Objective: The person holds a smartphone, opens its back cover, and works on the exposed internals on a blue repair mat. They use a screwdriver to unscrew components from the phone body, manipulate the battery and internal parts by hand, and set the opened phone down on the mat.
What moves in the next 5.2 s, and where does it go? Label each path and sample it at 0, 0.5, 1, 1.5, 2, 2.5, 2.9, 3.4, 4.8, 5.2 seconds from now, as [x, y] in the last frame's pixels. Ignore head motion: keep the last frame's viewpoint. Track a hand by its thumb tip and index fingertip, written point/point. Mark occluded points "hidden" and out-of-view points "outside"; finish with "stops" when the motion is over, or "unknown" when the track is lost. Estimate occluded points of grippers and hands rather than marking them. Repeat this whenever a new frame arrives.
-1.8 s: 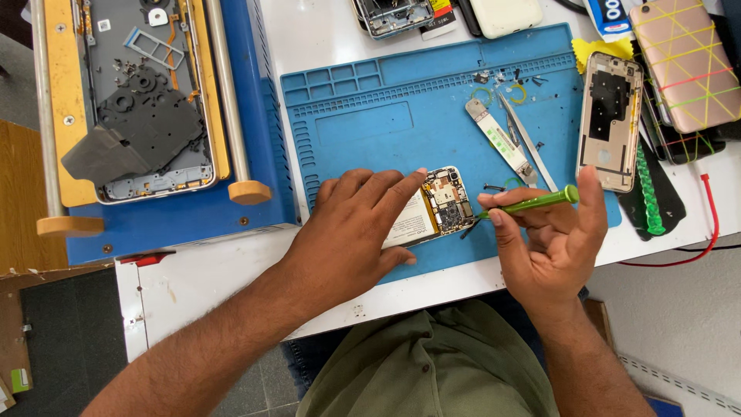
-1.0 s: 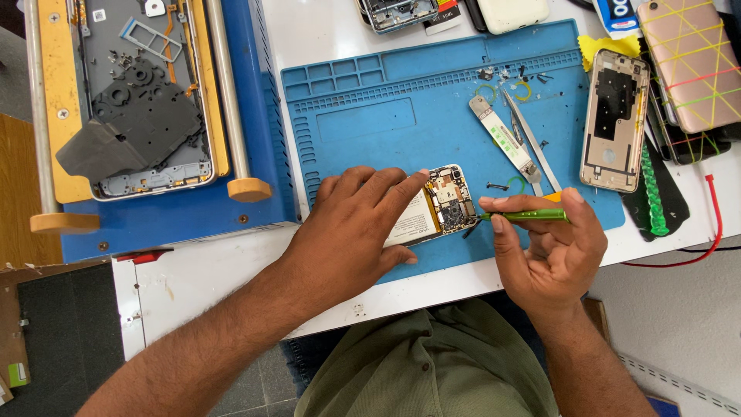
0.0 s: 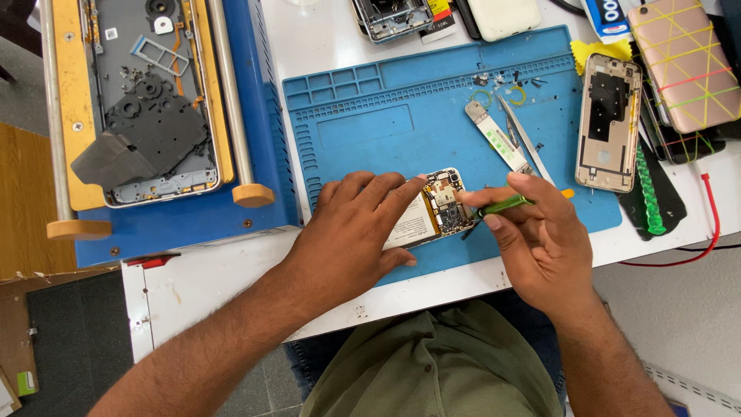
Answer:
green precision screwdriver: [502, 206] [501, 207] [502, 207] [530, 185] [609, 119] [614, 117] [565, 145] [500, 153] [475, 151] [475, 148]
left hand: [411, 263]/[416, 178] [409, 262]/[422, 194] [410, 265]/[424, 207] stops
right hand: [489, 226]/[515, 179] [492, 208]/[506, 172] [492, 216]/[499, 175] [497, 205]/[597, 152] [551, 160]/[582, 105] [547, 159]/[591, 98] [536, 168]/[567, 117] [472, 163]/[529, 113] [457, 163]/[479, 116] [446, 167]/[480, 113]

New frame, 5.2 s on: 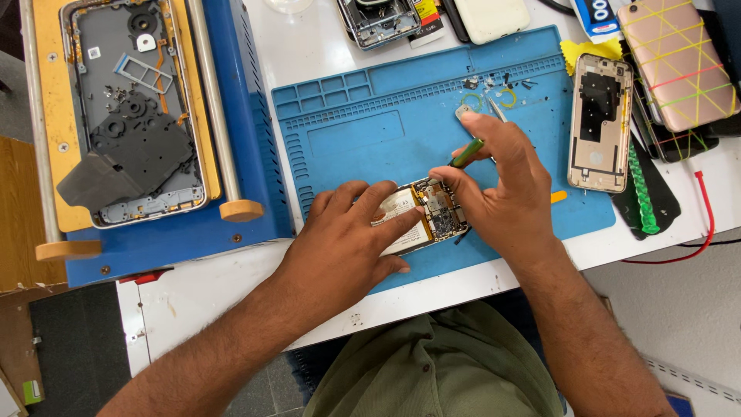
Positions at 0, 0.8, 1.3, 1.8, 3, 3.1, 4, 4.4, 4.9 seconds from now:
green precision screwdriver: [465, 154] [472, 152] [481, 148] [474, 150] [474, 141] [470, 142] [583, 118] [592, 108] [602, 113]
left hand: [403, 274]/[417, 214] [400, 271]/[416, 213] [411, 265]/[417, 203] [421, 264]/[424, 195] [444, 220]/[432, 176] [443, 215]/[429, 178] [423, 188]/[430, 179] [421, 192]/[432, 174] [418, 190]/[429, 174]
right hand: [438, 173]/[469, 121] [461, 156]/[472, 115] [461, 159]/[480, 109] [455, 162]/[473, 104] [455, 168]/[495, 101] [454, 170]/[495, 100] [534, 171]/[547, 122] [533, 167]/[564, 97] [539, 162]/[570, 104]

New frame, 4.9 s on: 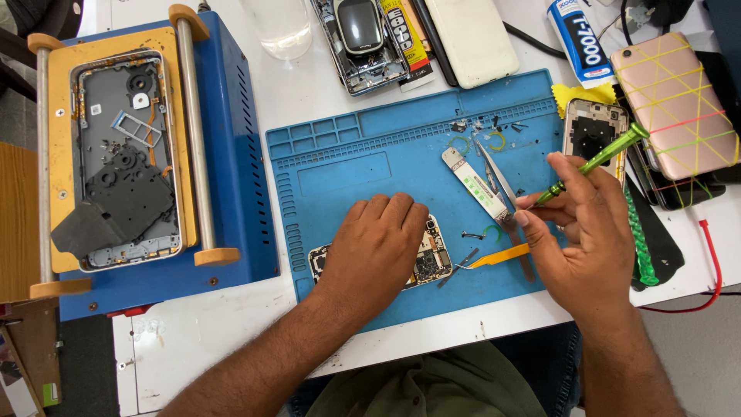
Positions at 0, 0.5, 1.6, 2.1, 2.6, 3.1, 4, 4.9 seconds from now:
green precision screwdriver: [586, 168] [435, 192] [420, 201] [420, 195] [420, 201] [422, 198] [422, 200] [419, 191]
left hand: [403, 234]/[415, 218] [426, 291]/[401, 225] [422, 290]/[390, 228] [421, 290]/[393, 231] [419, 289]/[391, 234] [417, 286]/[390, 234] [420, 289]/[392, 234] [417, 311]/[397, 223]
right hand: [525, 212]/[552, 158] [444, 233]/[438, 217] [458, 236]/[424, 210] [449, 229]/[424, 209] [454, 233]/[430, 210] [438, 233]/[428, 217] [438, 236]/[432, 213] [429, 225]/[427, 209]

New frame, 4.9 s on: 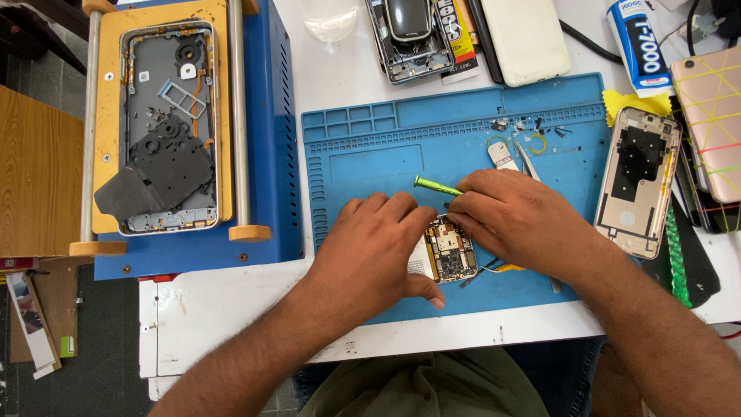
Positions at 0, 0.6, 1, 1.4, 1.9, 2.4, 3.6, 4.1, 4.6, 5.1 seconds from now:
opened smartphone with exposed battery: [417, 253] [434, 243] [421, 254] [382, 297] [428, 267] [434, 256] [422, 255] stops
green precision screwdriver: [450, 191] [475, 178] [509, 146] [503, 157] [509, 156] [570, 123] [393, 228] [392, 232] [391, 232] [369, 233]
left hand: [437, 312]/[424, 222] [407, 296]/[408, 209] [394, 306]/[396, 220] [365, 352]/[358, 264] [400, 313]/[406, 235] [409, 306]/[415, 205] [368, 310]/[350, 234] stops
right hand: [457, 227]/[456, 211] [482, 215]/[482, 202] [504, 186]/[503, 171] [501, 193]/[502, 182] [507, 192]/[506, 180] [547, 159]/[561, 123] [386, 238]/[398, 196] [381, 242]/[389, 204] [381, 241]/[386, 205] [359, 246]/[352, 204]

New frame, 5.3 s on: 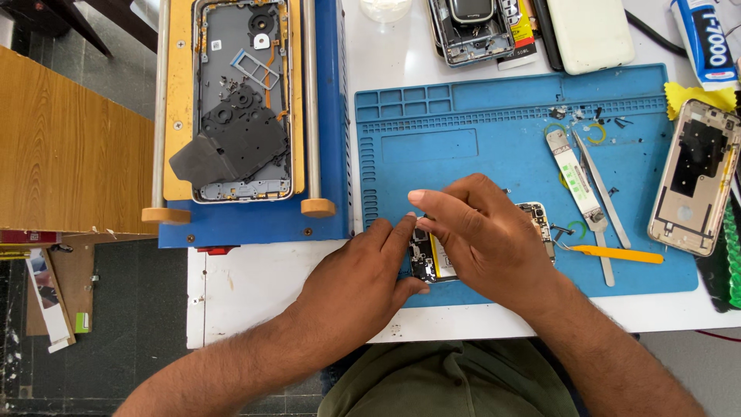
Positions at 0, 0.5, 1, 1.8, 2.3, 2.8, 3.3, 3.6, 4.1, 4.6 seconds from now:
opened smartphone with exposed battery: [480, 243] [480, 244] [479, 247] [476, 251] [478, 243] [464, 245] [474, 243] [483, 237] [479, 242] [474, 252]
green precision screwdriver: [426, 217] [431, 217] [438, 230] hidden hidden hidden hidden [460, 197] [478, 196] [455, 228]
left hand: [423, 293]/[404, 221] [421, 294]/[404, 228] [424, 297]/[407, 224] [426, 298]/[412, 224] [434, 299]/[406, 223] [424, 271]/[406, 235] [437, 264]/[417, 220] [446, 277]/[415, 212] [431, 273]/[420, 230] [412, 282]/[408, 269]
right hand: [423, 228]/[417, 193] [412, 227]/[424, 187] [427, 248]/[432, 204] [439, 240]/[436, 197] [430, 235]/[438, 179] [439, 244]/[449, 189] [460, 229]/[458, 181] [455, 215]/[475, 154] [470, 218]/[514, 143] [449, 254]/[483, 184]

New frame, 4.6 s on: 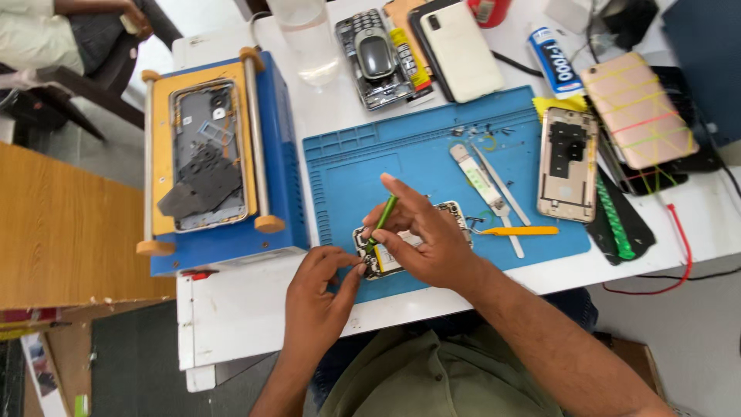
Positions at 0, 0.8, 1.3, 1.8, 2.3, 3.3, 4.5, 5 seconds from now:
green precision screwdriver: [383, 219] [455, 167] [460, 181] stops
left hand: [361, 270]/[357, 260] [382, 216]/[385, 207] [381, 210]/[381, 203] [383, 210]/[382, 201] [382, 208]/[386, 197] [383, 201]/[395, 187] [411, 246]/[432, 225] [415, 254]/[406, 220]
right hand: [381, 239]/[387, 179] [459, 186]/[459, 152] [506, 300]/[494, 274] [519, 348]/[504, 340] [539, 272]/[537, 249] [555, 222]/[568, 212] [460, 252]/[458, 221] [475, 251]/[489, 222]

